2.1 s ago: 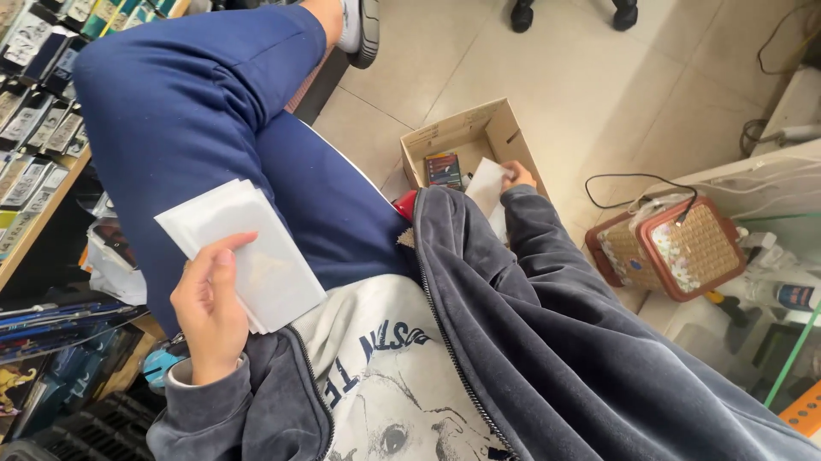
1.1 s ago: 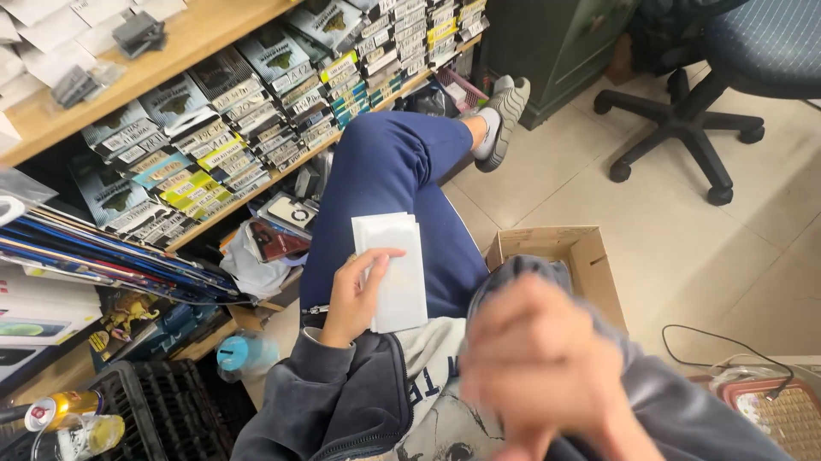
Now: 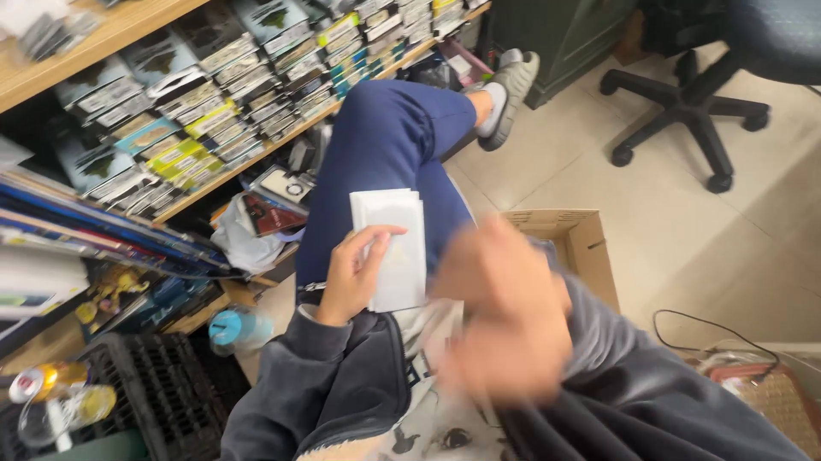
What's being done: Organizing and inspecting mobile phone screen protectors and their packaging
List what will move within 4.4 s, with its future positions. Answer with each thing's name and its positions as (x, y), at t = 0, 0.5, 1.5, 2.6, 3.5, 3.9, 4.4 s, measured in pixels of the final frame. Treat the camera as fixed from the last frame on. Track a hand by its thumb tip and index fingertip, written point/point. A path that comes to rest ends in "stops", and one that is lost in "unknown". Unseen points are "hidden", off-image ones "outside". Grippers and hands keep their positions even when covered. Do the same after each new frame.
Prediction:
black screen protector with gold print: hidden hidden hidden hidden hidden (426, 181) (466, 146)
left hand: (383, 236)/(404, 236) (385, 238)/(402, 224) (389, 238)/(403, 227) (387, 237)/(400, 220) (407, 247)/(399, 248) (396, 238)/(395, 247) (384, 234)/(392, 236)
right hand: (429, 342)/(431, 297) (422, 200)/(415, 176) (418, 206)/(415, 187) (421, 202)/(418, 182) (417, 202)/(418, 207) (435, 177)/(434, 183) (500, 136)/(489, 147)

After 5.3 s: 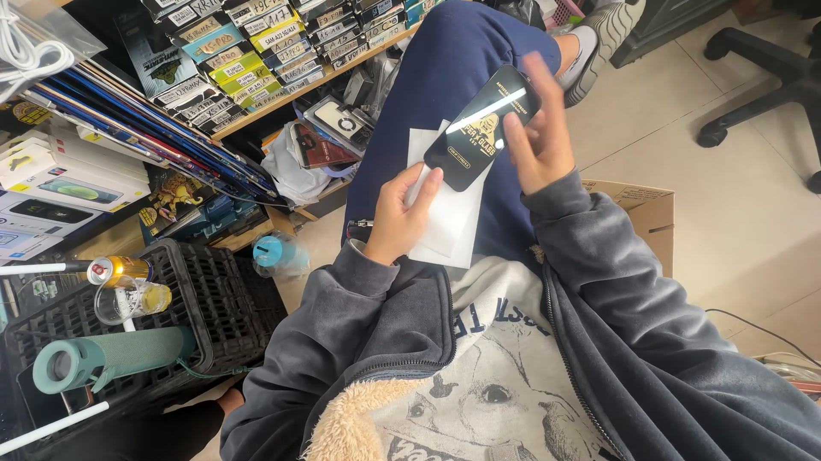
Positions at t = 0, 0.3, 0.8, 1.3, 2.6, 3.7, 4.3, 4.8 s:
black screen protector with gold print: (481, 128) (480, 122) (483, 125) (477, 123) (466, 117) (475, 123) (482, 130) (470, 122)
left hand: (437, 173)/(418, 200) (432, 167)/(439, 184) (438, 168)/(446, 180) (429, 171)/(437, 185) (420, 168)/(428, 182) (425, 172)/(435, 181) (433, 175)/(444, 177) (427, 168)/(415, 196)
right hand: (510, 116)/(526, 64) (461, 183)/(434, 162) (455, 196)/(432, 162) (455, 182)/(431, 155) (492, 132)/(487, 85) (455, 185)/(427, 156) (454, 195)/(428, 161) (460, 177)/(443, 133)

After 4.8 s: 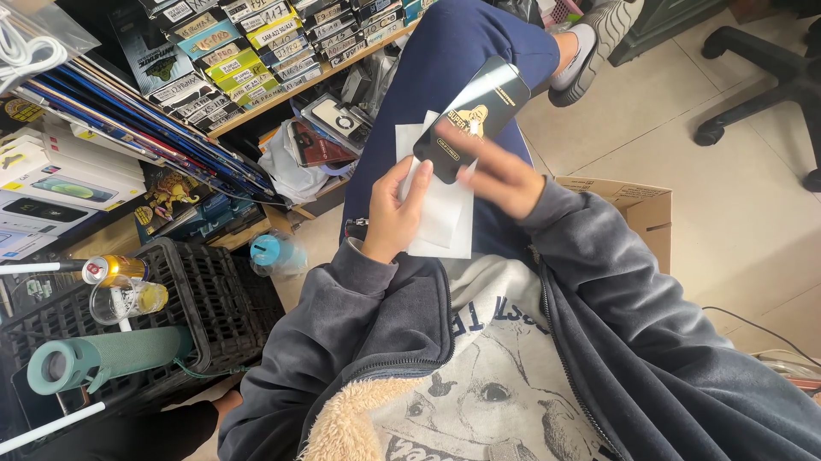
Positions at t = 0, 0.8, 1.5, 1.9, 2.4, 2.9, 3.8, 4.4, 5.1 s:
white paper sleeve: (440, 191) (436, 190) (440, 192) (442, 192) (445, 193) (438, 190) (430, 187) (444, 197) (451, 209)
black screen protector with gold print: (471, 119) (464, 115) (470, 119) (476, 121) (483, 126) (470, 118) (459, 111) (483, 129) (522, 94)
left hand: (427, 166)/(415, 194) (419, 164)/(429, 169) (425, 166)/(420, 192) (426, 169)/(434, 178) (439, 167)/(446, 175) (421, 170)/(431, 176) (415, 162)/(426, 172) (428, 177)/(437, 186) (450, 181)/(447, 186)
right hand: (460, 175)/(443, 130) (494, 128)/(501, 72) (497, 124)/(518, 64) (458, 176)/(433, 150) (450, 195)/(426, 159) (458, 183)/(434, 148) (496, 127)/(482, 87) (498, 121)/(488, 130) (543, 96)/(527, 101)

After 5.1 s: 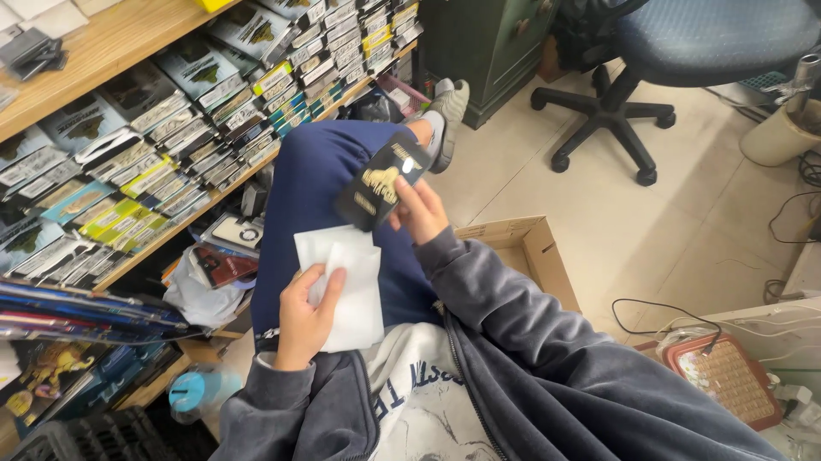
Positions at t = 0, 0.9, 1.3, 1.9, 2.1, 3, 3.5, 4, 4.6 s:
white paper sleeve: (349, 295) (347, 292) (346, 293) (336, 293) (382, 255) (519, 296) hidden hidden hidden
black screen protector with gold print: (382, 182) (363, 204) (357, 216) hidden hidden hidden hidden hidden hidden
left hand: (340, 271)/(341, 275) (326, 271)/(336, 278) (325, 271)/(335, 275) (314, 269)/(327, 280) (299, 262)/(331, 260) (304, 263)/(331, 264) (320, 272)/(332, 255) (343, 278)/(335, 253) (335, 276)/(325, 246)
right hand: (398, 180)/(389, 186) (374, 208)/(369, 216) (362, 219)/(364, 167) (347, 265)/(335, 243) (383, 210)/(374, 182) (525, 290)/(528, 281) (518, 297)/(524, 290) (377, 219)/(370, 207) (359, 241)/(362, 231)

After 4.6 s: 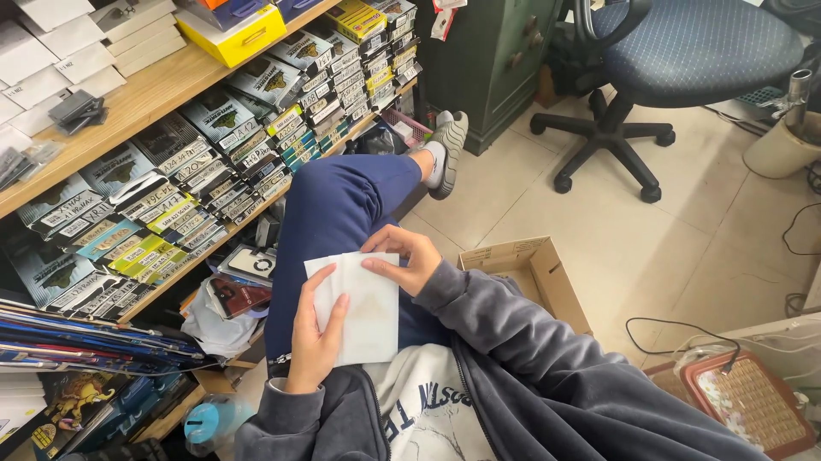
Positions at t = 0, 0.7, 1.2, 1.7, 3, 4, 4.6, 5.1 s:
white screen protector with gold print: hidden hidden hidden hidden (377, 273) (409, 199) (363, 244) (367, 247)
left hand: (341, 297)/(332, 269) (337, 295)/(332, 270) (328, 293)/(334, 270) (338, 296)/(340, 322) (371, 306)/(365, 307) (346, 293)/(353, 295) (344, 291)/(352, 292) (343, 295)/(351, 299)
right hand: (363, 263)/(366, 254) (364, 267)/(374, 254) (366, 260)/(375, 249) (372, 248)/(372, 268) (376, 250)/(376, 247) (419, 201)/(411, 214) (373, 244)/(396, 183) (372, 251)/(367, 210)

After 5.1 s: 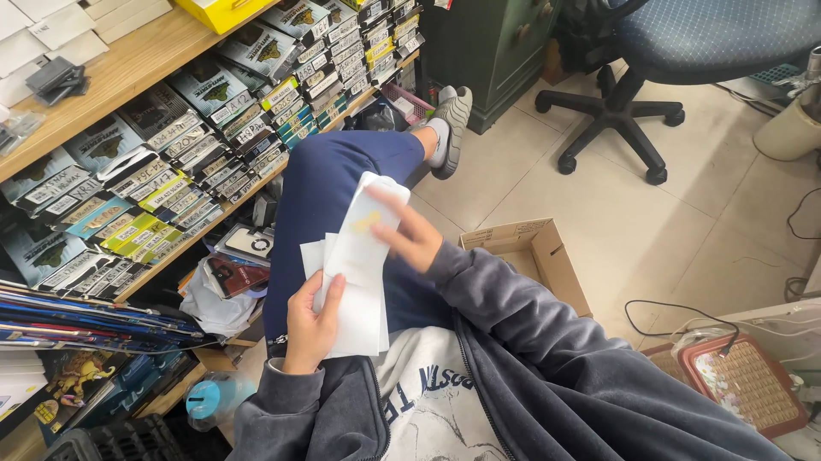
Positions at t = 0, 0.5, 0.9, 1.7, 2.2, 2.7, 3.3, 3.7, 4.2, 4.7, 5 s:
white screen protector with gold print: (368, 228) (369, 226) (366, 226) (359, 220) (350, 216) (350, 215) (354, 218) (361, 220) stops
left hand: (343, 277)/(352, 281) (342, 275)/(350, 282) (340, 272)/(347, 279) (334, 272)/(343, 281) (326, 268)/(337, 276) (326, 267)/(336, 264) (333, 268)/(341, 267) stops
right hand: (374, 231)/(368, 189) (361, 249)/(344, 216) (362, 284)/(336, 263) (377, 232)/(371, 190) (379, 230)/(369, 192) (386, 221)/(380, 177) (387, 219)/(379, 178) (367, 285)/(342, 263) (359, 294)/(329, 263) (370, 264)/(351, 235) (379, 230)/(372, 188)

